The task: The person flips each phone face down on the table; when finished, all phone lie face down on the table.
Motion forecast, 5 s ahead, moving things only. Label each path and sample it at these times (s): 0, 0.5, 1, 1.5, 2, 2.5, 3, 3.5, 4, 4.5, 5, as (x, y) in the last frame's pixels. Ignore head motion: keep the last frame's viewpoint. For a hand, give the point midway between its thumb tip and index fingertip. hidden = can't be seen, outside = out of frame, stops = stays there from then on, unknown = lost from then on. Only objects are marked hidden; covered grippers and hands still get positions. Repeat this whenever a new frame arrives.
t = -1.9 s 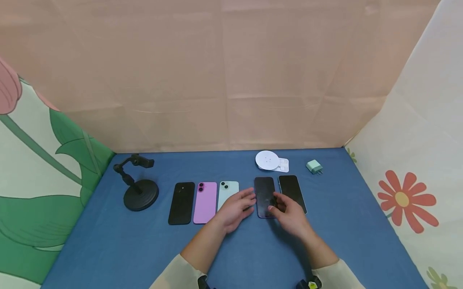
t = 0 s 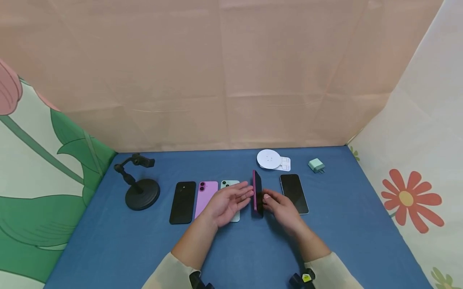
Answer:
pink smartphone: (258, 194) (260, 194) (264, 194) (267, 194) (269, 194) (270, 196) (265, 199) (259, 201) (255, 201) stops
left hand: (241, 185) (247, 185) (253, 186) (252, 189) (253, 190) (253, 191) (248, 193) unknown
right hand: (261, 193) (260, 178) (263, 177) (268, 178) (273, 181) (275, 185) (269, 190) (263, 194) (260, 195) (262, 195) (274, 191)

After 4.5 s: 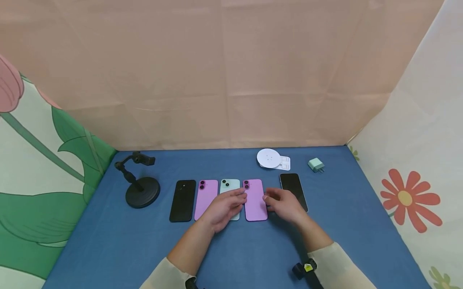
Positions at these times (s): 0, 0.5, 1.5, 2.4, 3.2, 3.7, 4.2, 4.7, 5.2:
pale blue smartphone: (293, 193) (293, 193) (293, 193) (293, 196) (292, 195) (287, 194) (284, 194) (284, 196) (289, 197)
left hand: (241, 193) (252, 193) (270, 195) (279, 195) (277, 193) (270, 191) (270, 190) (273, 190) (278, 193)
right hand: (262, 194) (274, 190) (296, 188) (298, 190) (296, 191) (290, 192) (285, 193) (285, 191) (290, 182)

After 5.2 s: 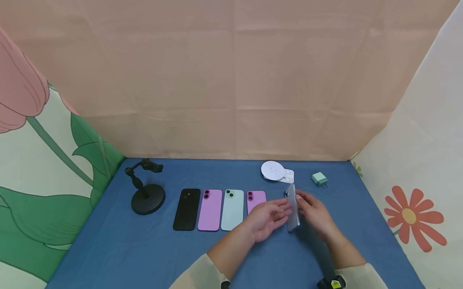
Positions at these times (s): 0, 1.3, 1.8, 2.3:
left hand: (282, 203) (280, 207) (277, 208) (273, 209)
right hand: (293, 193) (303, 198) (298, 205) (289, 207)

